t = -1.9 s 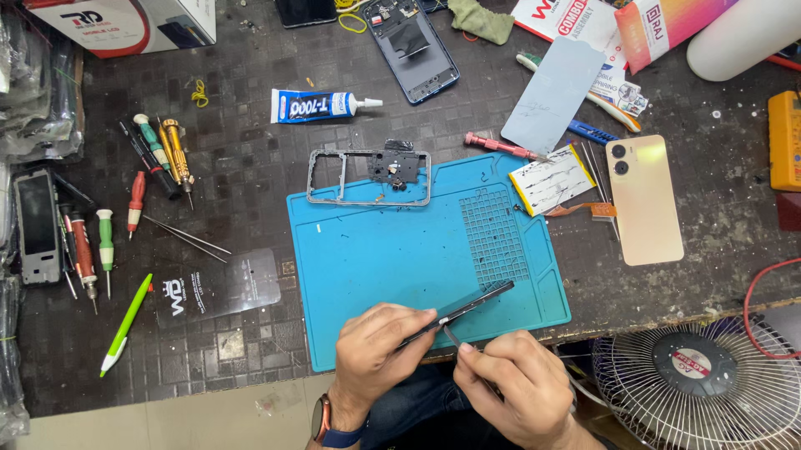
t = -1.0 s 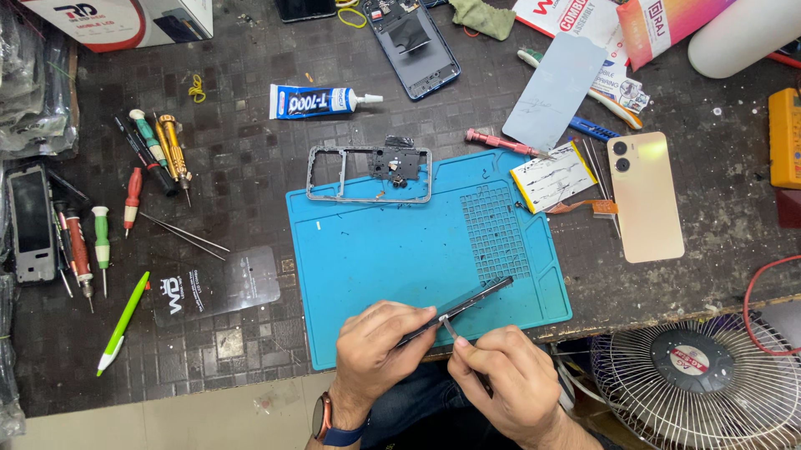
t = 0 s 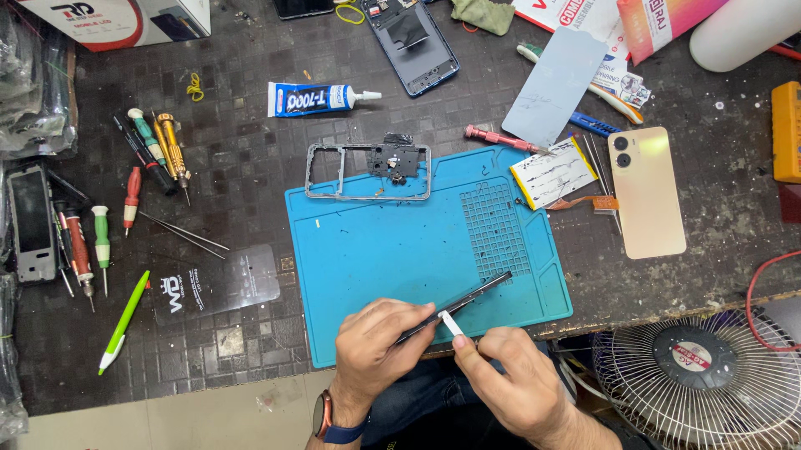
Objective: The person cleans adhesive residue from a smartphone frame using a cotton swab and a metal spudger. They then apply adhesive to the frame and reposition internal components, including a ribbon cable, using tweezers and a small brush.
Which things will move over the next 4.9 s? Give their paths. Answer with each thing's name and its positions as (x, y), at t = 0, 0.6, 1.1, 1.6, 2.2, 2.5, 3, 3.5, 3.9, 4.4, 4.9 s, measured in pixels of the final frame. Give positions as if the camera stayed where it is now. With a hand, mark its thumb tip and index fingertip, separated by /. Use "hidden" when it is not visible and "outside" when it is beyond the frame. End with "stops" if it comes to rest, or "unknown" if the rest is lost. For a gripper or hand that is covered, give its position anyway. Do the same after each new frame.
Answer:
right hand: (458, 352)/(460, 337) (448, 351)/(455, 339) (455, 338)/(464, 333) (449, 334)/(464, 327) (451, 330)/(469, 334) (451, 330)/(468, 335) (452, 329)/(465, 330) (454, 324)/(474, 329) stops

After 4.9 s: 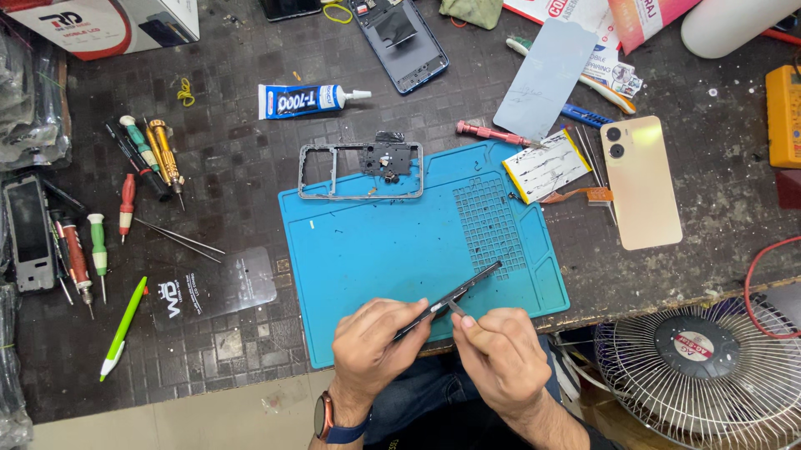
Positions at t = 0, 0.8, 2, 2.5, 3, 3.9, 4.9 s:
left hand: (431, 314)/(421, 301) (430, 316)/(434, 302) stops

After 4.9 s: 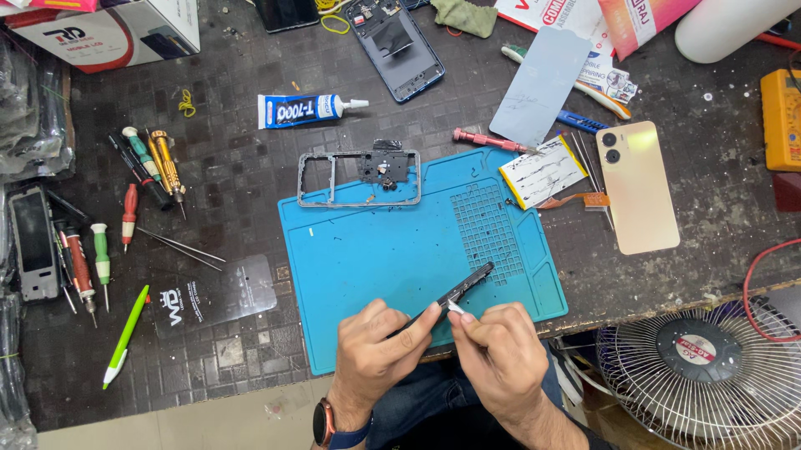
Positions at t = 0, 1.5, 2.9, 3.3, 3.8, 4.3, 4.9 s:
black smartphone chassis with orange ribbon cables: (439, 304) (441, 304) (439, 305) (438, 305) (440, 306) (436, 304) (445, 289)
small flat metal scraper blade: (461, 312) (462, 310) (466, 311) (465, 311) (465, 311) (488, 313) (677, 206)
left hand: (429, 330)/(437, 305) (432, 327)/(439, 307) (428, 328)/(436, 307) (431, 329)/(439, 307) (429, 330)/(437, 308) (418, 324)/(429, 301) (429, 313)/(442, 287)
right hand: (451, 317)/(467, 324) (457, 312)/(479, 329) (455, 316)/(469, 320) (453, 316)/(464, 317) (453, 318)/(464, 318) (478, 319)/(501, 322) (600, 231)/(613, 233)

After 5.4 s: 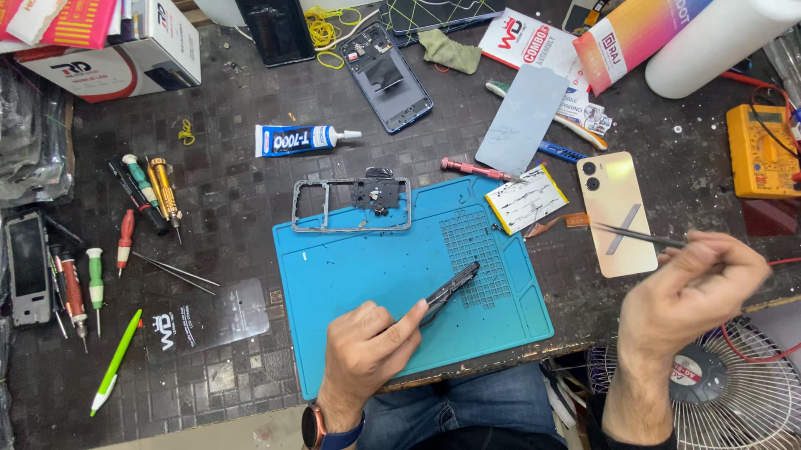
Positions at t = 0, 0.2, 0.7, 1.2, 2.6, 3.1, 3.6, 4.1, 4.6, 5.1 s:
long silver tweezers: (651, 239) (646, 271) (589, 267) (558, 289) (525, 262) (515, 291) (523, 263) (515, 261) (511, 266) (507, 271)
right hand: (704, 244)/(706, 247) (693, 284)/(692, 279) (569, 261)/(573, 251) (518, 295)/(533, 275) (495, 277)/(505, 260) (490, 294)/(493, 281) (499, 275)/(507, 260) (495, 275)/(497, 263) (491, 280)/(486, 273) (487, 287)/(482, 280)

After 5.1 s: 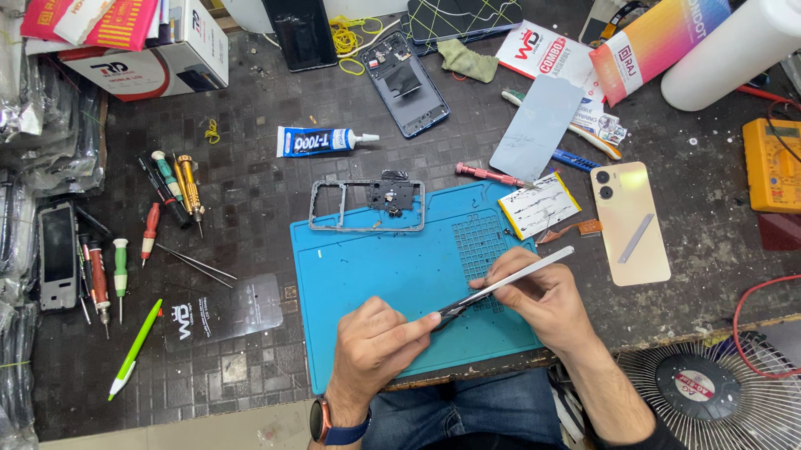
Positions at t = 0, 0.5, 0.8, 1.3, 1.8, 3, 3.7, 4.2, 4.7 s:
long silver tweezers: (517, 275) (513, 276) (512, 273) (512, 276) (516, 279) (520, 282) (522, 284) (582, 240) (481, 320)
left hand: (428, 331)/(435, 315) (428, 330)/(435, 316) (430, 327)/(435, 314) (432, 332)/(434, 321) (433, 334)/(430, 330) stops
right hand: (496, 291)/(491, 285) (492, 293)/(488, 288) (492, 292)/(488, 287) (495, 293)/(491, 286) (493, 296)/(490, 289) (496, 297)/(495, 294) (507, 302)/(500, 300) (562, 262)/(554, 257) (471, 318)/(467, 293)

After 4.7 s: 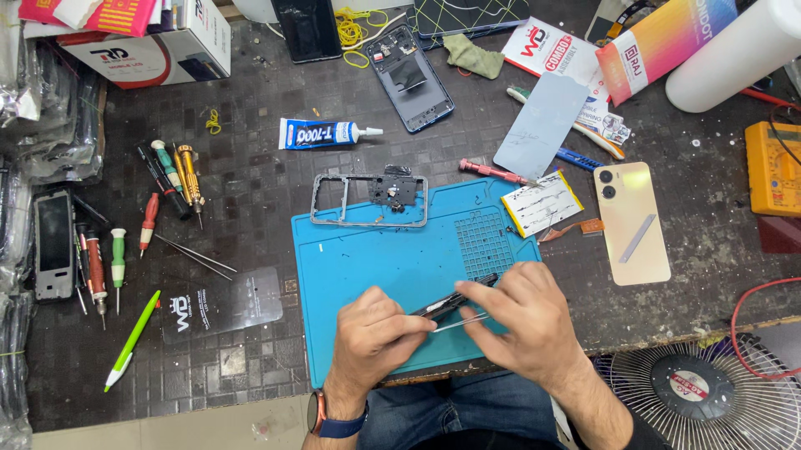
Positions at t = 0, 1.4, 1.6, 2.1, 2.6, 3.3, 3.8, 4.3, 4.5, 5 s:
black smartphone chassis with orange ribbon cables: (441, 309) (445, 303) (446, 305) (440, 294) (444, 286) (451, 273) (457, 275) (459, 277) (452, 283) (456, 288)
long silver tweezers: (482, 318) (530, 251) (441, 195) (431, 182) (445, 163) (475, 132) (476, 132) (497, 123) (499, 124) (498, 133)
left hand: (428, 327)/(427, 324) (427, 321)/(429, 318) (429, 325)/(431, 319) (424, 308)/(425, 303) (427, 307)/(428, 290) (425, 287)/(429, 250) (420, 273)/(443, 249) (426, 265)/(443, 248) (426, 265)/(442, 256) (431, 286)/(436, 259)
right hand: (471, 316)/(468, 290) (505, 263)/(511, 248) (437, 209)/(442, 194) (424, 195)/(424, 180) (433, 179)/(440, 169) (465, 149)/(476, 143) (467, 145)/(478, 138) (485, 133)/(497, 130) stops

